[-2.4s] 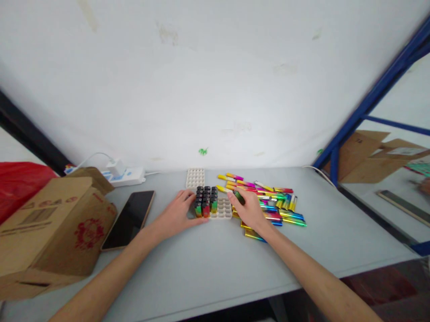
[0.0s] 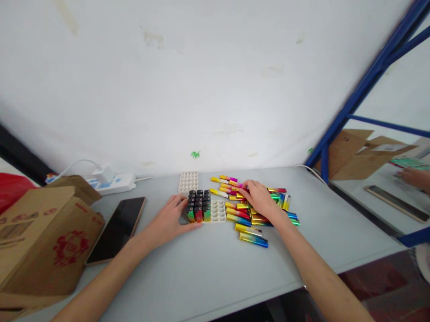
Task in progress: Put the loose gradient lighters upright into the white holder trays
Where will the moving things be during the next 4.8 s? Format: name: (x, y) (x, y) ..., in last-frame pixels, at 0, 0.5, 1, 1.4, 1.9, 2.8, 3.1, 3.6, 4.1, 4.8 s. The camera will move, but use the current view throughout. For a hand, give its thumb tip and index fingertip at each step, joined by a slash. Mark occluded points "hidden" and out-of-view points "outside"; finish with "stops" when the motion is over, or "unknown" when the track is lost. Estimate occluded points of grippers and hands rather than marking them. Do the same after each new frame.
red-gold gradient lighter: hidden (238, 189) (239, 192) (240, 195) (224, 201) (215, 199) stops
pink-gold gradient lighter: (229, 179) (229, 179) (229, 179) (229, 179) (229, 179) (229, 179) (229, 179) (233, 174) (235, 187) (232, 196)

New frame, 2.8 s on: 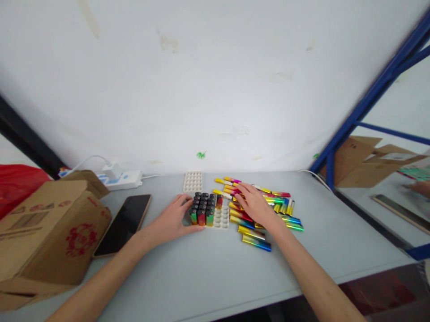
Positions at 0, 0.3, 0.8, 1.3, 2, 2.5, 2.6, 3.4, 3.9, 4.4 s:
pink-gold gradient lighter: (232, 180) (232, 180) (238, 176) (240, 188) (237, 198) (228, 198) (227, 199) (220, 202) stops
silver-gold gradient lighter: (262, 188) (262, 188) (262, 188) (262, 188) (262, 188) (262, 188) (262, 188) (260, 187) (259, 187) (247, 181)
right hand: (237, 194)/(233, 188) (239, 185)/(236, 184) (238, 178)/(238, 176) (243, 177)/(240, 183) (228, 195)/(233, 204) (225, 197)/(227, 202) (225, 197)/(229, 204) (240, 190)/(240, 191) (256, 186)/(254, 186) (242, 179)/(243, 185)

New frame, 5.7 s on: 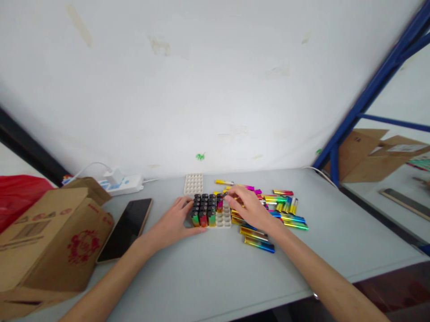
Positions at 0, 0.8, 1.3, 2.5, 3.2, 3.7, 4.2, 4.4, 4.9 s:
silver-gold gradient lighter: (228, 198) (220, 211) (218, 209) (218, 209) (218, 209) (218, 209) (218, 209) (218, 209) hidden
silver-gold gradient lighter: (223, 195) (223, 195) (222, 196) (234, 188) (236, 190) (236, 195) (230, 196) (227, 196) (219, 212)
right hand: (227, 197)/(227, 203) (220, 210)/(228, 216) (230, 196)/(228, 196) (232, 190)/(232, 188) (234, 180)/(233, 196) (234, 185)/(238, 205) unknown

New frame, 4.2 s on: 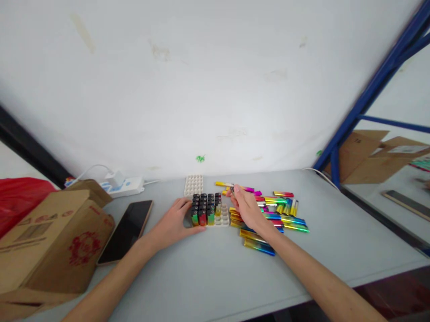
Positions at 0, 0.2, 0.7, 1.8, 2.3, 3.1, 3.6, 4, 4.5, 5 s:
silver-gold gradient lighter: (230, 198) (228, 198) (219, 214) (218, 215) (218, 215) (218, 215) (218, 215) (218, 215) hidden hidden
red-gold gradient lighter: (284, 194) (284, 194) (284, 194) (283, 192) (265, 176) (236, 199) (236, 195) (221, 213) (217, 219) (217, 223)

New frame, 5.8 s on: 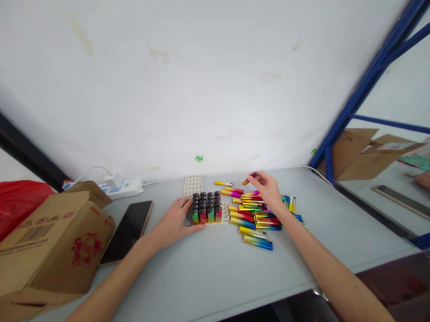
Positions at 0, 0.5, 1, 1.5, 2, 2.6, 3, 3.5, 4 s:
pink-gold gradient lighter: (250, 179) (242, 187) (240, 197) (227, 200) (225, 204) stops
silver-gold gradient lighter: hidden hidden hidden hidden hidden hidden (252, 202) (250, 198) (245, 194)
right hand: (249, 176)/(249, 178) (235, 185)/(238, 194) (230, 194)/(236, 206) (225, 198)/(229, 207) (225, 202)/(225, 203) (234, 197)/(231, 195) (254, 194)/(254, 193) (249, 199)/(249, 198) (240, 185)/(244, 191)

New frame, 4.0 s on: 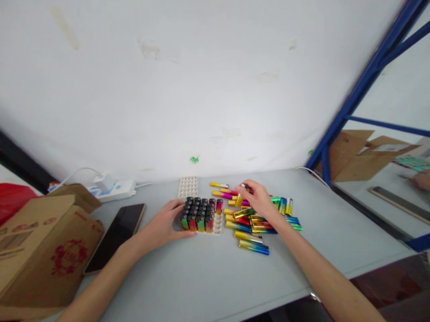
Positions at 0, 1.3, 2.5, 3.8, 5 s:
silver-gold gradient lighter: (241, 196) hidden (220, 211) stops
blue-gold gradient lighter: (283, 205) (283, 205) (283, 205) (288, 203) (244, 196)

